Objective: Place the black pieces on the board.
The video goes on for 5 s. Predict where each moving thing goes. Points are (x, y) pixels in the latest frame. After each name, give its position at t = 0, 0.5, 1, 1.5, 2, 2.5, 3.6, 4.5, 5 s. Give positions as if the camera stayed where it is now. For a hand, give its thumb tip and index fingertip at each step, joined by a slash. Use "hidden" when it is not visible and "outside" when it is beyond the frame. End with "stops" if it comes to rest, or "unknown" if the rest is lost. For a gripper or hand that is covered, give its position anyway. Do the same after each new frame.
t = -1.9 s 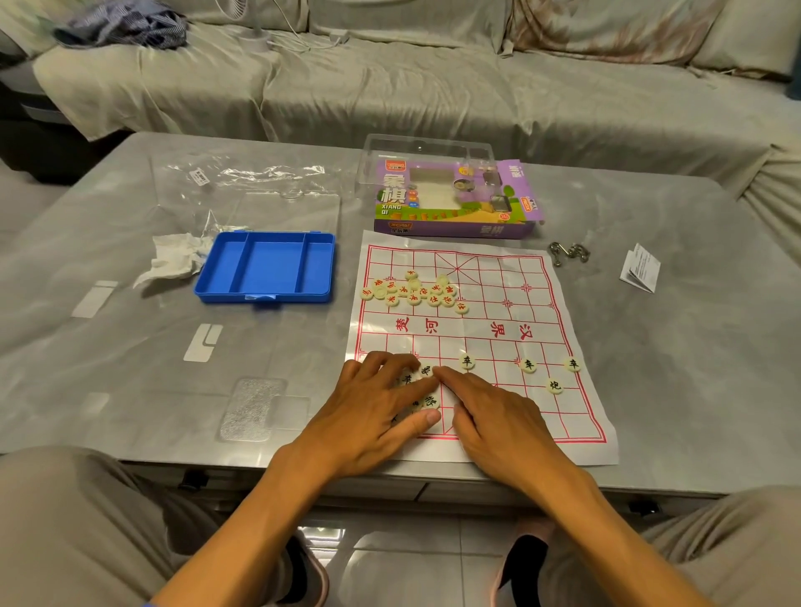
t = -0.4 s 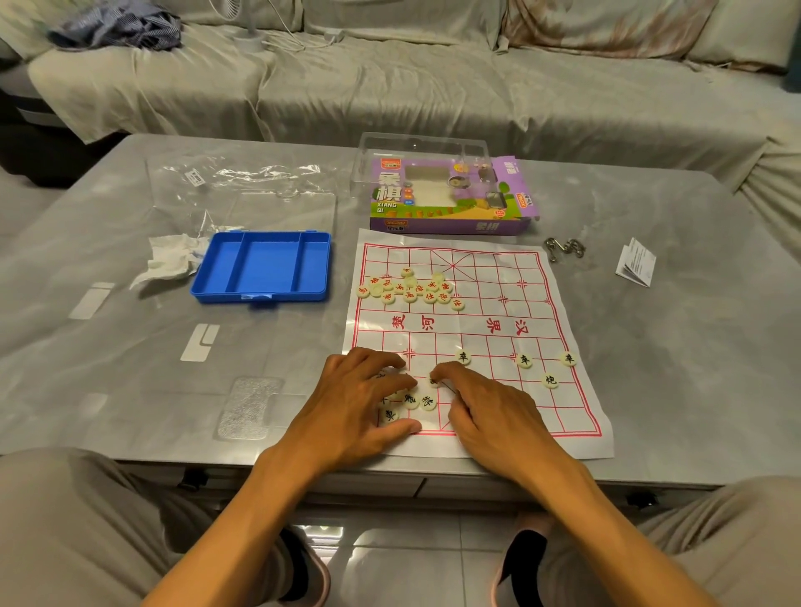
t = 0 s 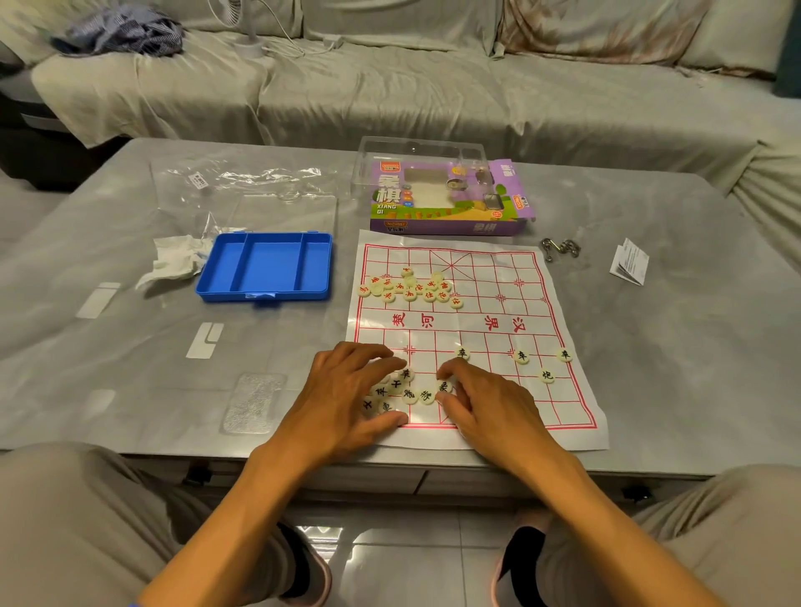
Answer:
round black elephant piece: (444, 387) (489, 409) (488, 411) (551, 412) (581, 413) (564, 425) (441, 379) (424, 367) (424, 367)
round black general piece: hidden hidden hidden hidden hidden hidden hidden (435, 397) (479, 410)
left hand: (407, 411)/(401, 362) (418, 432)/(425, 403) (437, 456)/(454, 435) (451, 450)/(463, 428) (452, 447)/(464, 426) (455, 446)/(466, 425) (452, 449)/(457, 441) (433, 447)/(445, 437) (433, 442)/(439, 434)
right hand: (438, 388)/(437, 370) (481, 413)/(470, 395) (482, 414)/(484, 400) (545, 417)/(547, 400) (577, 418)/(577, 400) (557, 435)/(561, 414) (437, 379)/(434, 362) (433, 402)/(427, 379) (476, 421)/(468, 405)

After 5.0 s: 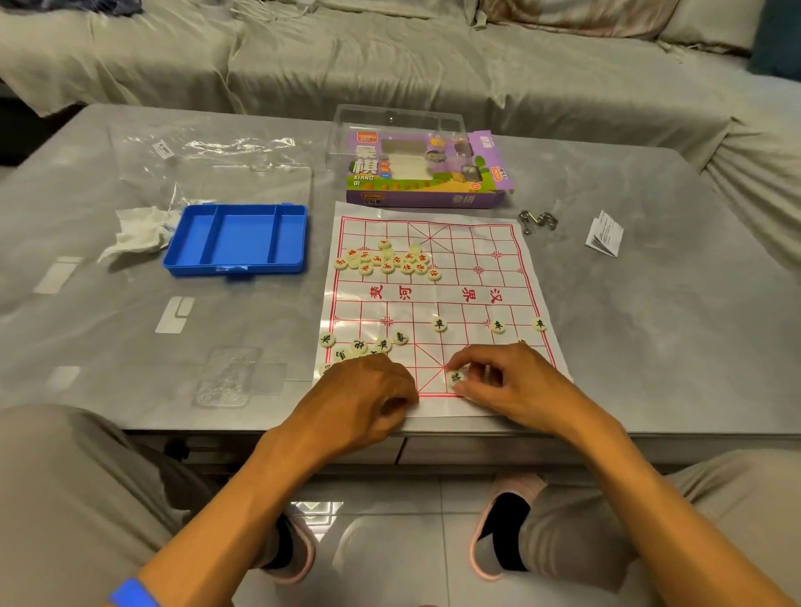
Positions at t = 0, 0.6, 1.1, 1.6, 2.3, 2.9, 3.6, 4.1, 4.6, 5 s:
round black general piece: (456, 377) (447, 392) stops
round black elephant piece: hidden hidden (387, 367) (392, 367) (407, 366) (409, 361) (408, 361) (409, 352) (417, 356) (421, 356)
left hand: (410, 409)/(416, 401) (389, 372)/(391, 359) (397, 373)/(393, 345) (402, 372)/(392, 349) (418, 376)/(409, 358) (417, 370)/(414, 353) (416, 368)/(410, 350) (412, 356)/(416, 340) (413, 348)/(420, 329) (414, 352)/(417, 326)
right hand: (453, 387)/(445, 373) (444, 401)/(438, 368) (448, 396)/(443, 369) (453, 389)/(449, 364) (420, 375)/(414, 362) (504, 335)/(497, 323) (494, 337)/(490, 316) (432, 356)/(426, 343) (411, 360)/(416, 346) (419, 366)/(412, 339)

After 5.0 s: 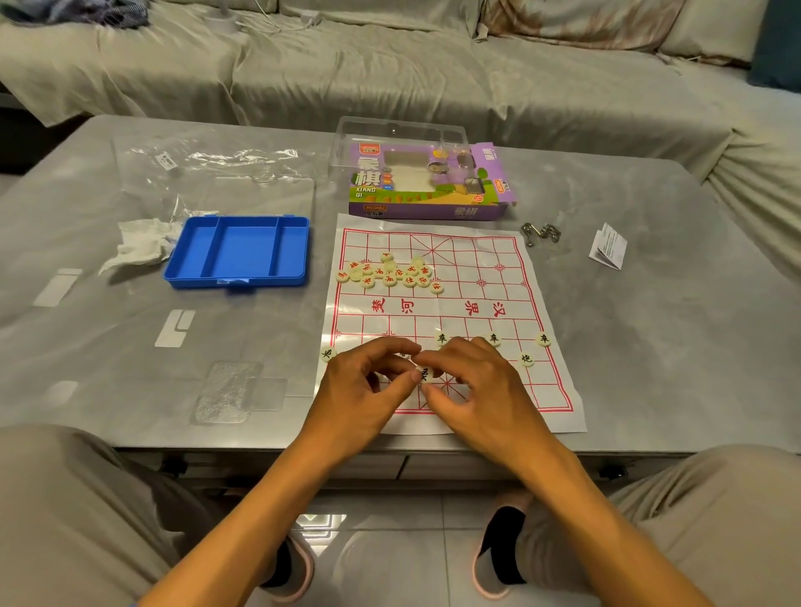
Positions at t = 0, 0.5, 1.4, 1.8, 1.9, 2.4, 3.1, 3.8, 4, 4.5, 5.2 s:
round black elephant piece: (423, 373) (493, 358) (396, 374) hidden hidden hidden (407, 376) stops
round black advisor piece: hidden hidden hidden (345, 390) (346, 392) (417, 412) stops
round black advisor piece: hidden hidden (374, 370) (374, 370) (374, 370) (374, 370) (374, 370) (379, 371) (380, 371) (384, 371) (482, 399)
left hand: (416, 369)/(419, 342) (408, 367)/(413, 347) (359, 392)/(360, 368) (349, 396)/(350, 373) (352, 395)/(351, 372) (429, 413)/(421, 393) (349, 357)/(348, 342) (354, 366)/(355, 352) (357, 368)/(359, 356) (358, 364)/(362, 348) (388, 375)/(388, 355)
right hand: (421, 383)/(415, 355) (487, 365)/(482, 341) (387, 383)/(387, 364) (360, 393)/(359, 378) (369, 388)/(371, 374) (470, 364)/(468, 361) (414, 380)/(409, 373) (385, 373)/(373, 353) (377, 370)/(373, 349) (376, 374)/(375, 353) (475, 403)/(484, 393)

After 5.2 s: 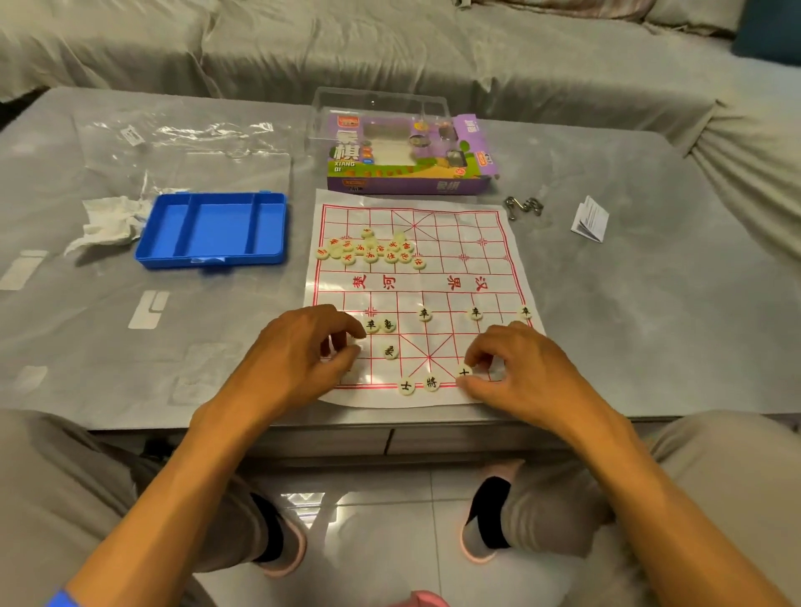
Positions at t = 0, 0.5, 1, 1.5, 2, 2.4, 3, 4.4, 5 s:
round black elephant piece: (389, 325) (389, 325) (389, 325) (389, 325) (423, 316) (500, 368) (491, 381) hidden hidden
round black elephant piece: (390, 352) (390, 352) (390, 352) (390, 352) (390, 352) (387, 357) (378, 380) stops
left hand: (369, 350)/(370, 330) (418, 386)/(417, 370) (343, 335)/(350, 318) (336, 345)/(340, 329) (392, 352)/(395, 324) (401, 360)/(397, 349) (391, 379)/(390, 360) (326, 368)/(316, 342) (321, 362)/(313, 336)
right hand: (457, 376)/(466, 365) (454, 384)/(458, 368) (445, 378)/(449, 364) (392, 329)/(384, 308) (424, 320)/(418, 307) (500, 374)/(491, 362) (489, 386)/(480, 372) (387, 342)/(379, 327) (369, 338)/(359, 324)

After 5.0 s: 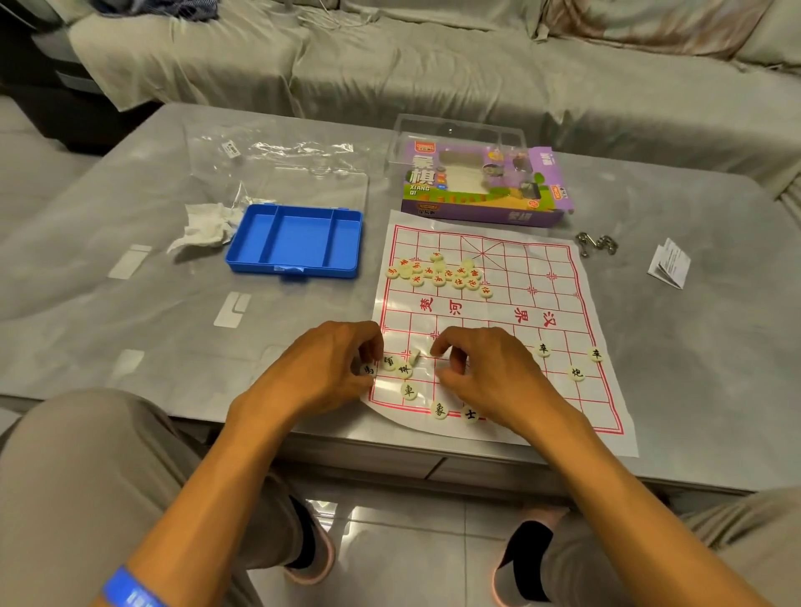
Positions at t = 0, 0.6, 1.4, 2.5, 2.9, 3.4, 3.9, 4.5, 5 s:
round black horse piece: (368, 369) (359, 357) (404, 405) stops
round black horse piece: (389, 363) (388, 361) (529, 379) (588, 427) stops
round black chariot piece: (375, 348) (375, 348) (375, 348) (375, 348) (375, 348) (375, 348) (375, 346) (377, 400) (377, 400)
round black chariot piece: (409, 390) (409, 390) (409, 390) (409, 390) (409, 390) (421, 377) (462, 356) (582, 390) (618, 431)
left hand: (388, 381)/(383, 354) (371, 365)/(372, 347) (412, 412)/(420, 397) (420, 413)/(424, 393) (391, 364)/(398, 349) (366, 347)/(372, 329) (384, 351)/(383, 325) (392, 404)/(384, 384) (391, 408)/(385, 383)
right hand: (437, 362)/(427, 347) (370, 353)/(388, 341) (527, 389)/(518, 369) (578, 436)/(577, 414) (506, 395)/(502, 382) (417, 373)/(415, 364) (455, 358)/(458, 345) (577, 397)/(582, 381) (610, 437)/(614, 424)

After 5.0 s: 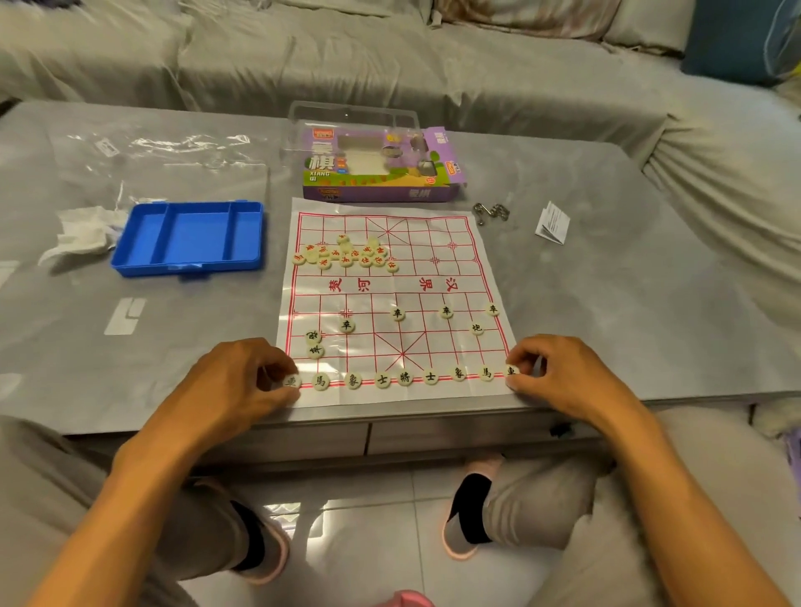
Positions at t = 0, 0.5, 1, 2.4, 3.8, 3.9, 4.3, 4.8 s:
round black soldier piece: (315, 350) (315, 350) (315, 350) (299, 340) (288, 334) (288, 334) (288, 334) (291, 314)
left hand: (304, 386)/(297, 364) (302, 388)/(295, 365) (313, 349)/(303, 338) (305, 343)/(306, 323) (294, 335)/(291, 318) (294, 334)/(291, 318) (294, 334)/(291, 318) (298, 316)/(292, 300)
right hand: (505, 378)/(508, 366) (507, 375)/(511, 359) (494, 350)/(501, 344) (368, 331)/(365, 319) (318, 339)/(301, 325) (314, 342)/(299, 321) (315, 338)/(308, 319) (351, 324)/(343, 306)

